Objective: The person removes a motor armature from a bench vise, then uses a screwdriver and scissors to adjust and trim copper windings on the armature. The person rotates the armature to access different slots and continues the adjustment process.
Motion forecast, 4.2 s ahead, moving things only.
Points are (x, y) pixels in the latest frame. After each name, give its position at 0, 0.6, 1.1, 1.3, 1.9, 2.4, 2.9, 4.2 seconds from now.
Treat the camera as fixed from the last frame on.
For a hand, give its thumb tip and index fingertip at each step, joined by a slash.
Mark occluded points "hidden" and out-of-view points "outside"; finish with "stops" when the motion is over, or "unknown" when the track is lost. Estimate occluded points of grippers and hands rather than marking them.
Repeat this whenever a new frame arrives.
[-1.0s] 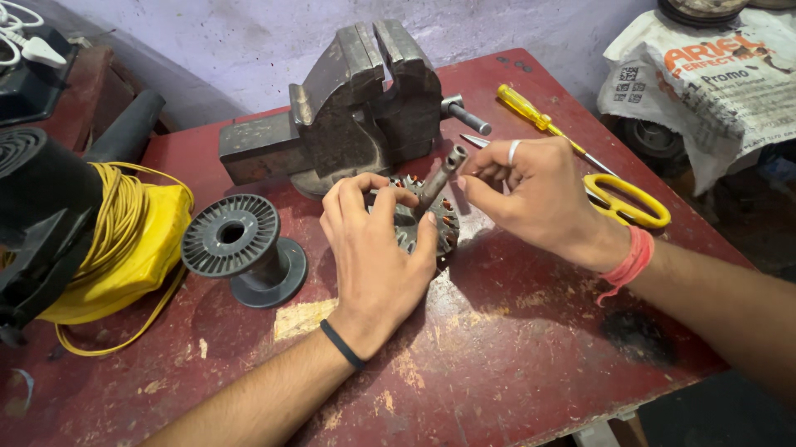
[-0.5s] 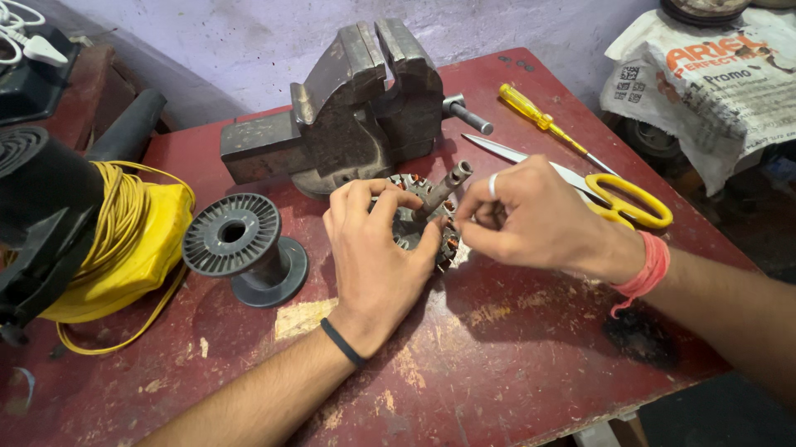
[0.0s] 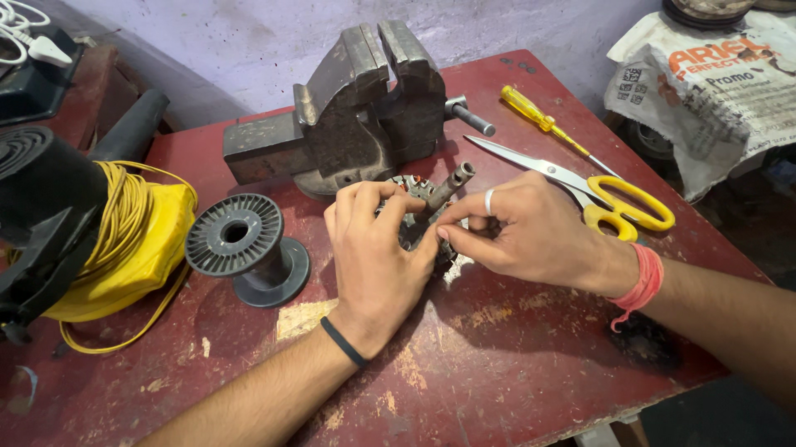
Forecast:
left hand: (436, 226)/(418, 209) (433, 207)/(421, 205) (423, 206)/(418, 206) (419, 210)/(417, 205) (421, 214)/(416, 213) (421, 214)/(417, 213) (420, 220)/(425, 208) (439, 222)/(423, 171)
right hand: (449, 235)/(444, 226) (451, 223)/(443, 207) (439, 230)/(440, 219) (438, 226)/(435, 222) (435, 217)/(433, 220) (437, 216)/(429, 213) (438, 214)/(433, 212) (450, 193)/(463, 186)

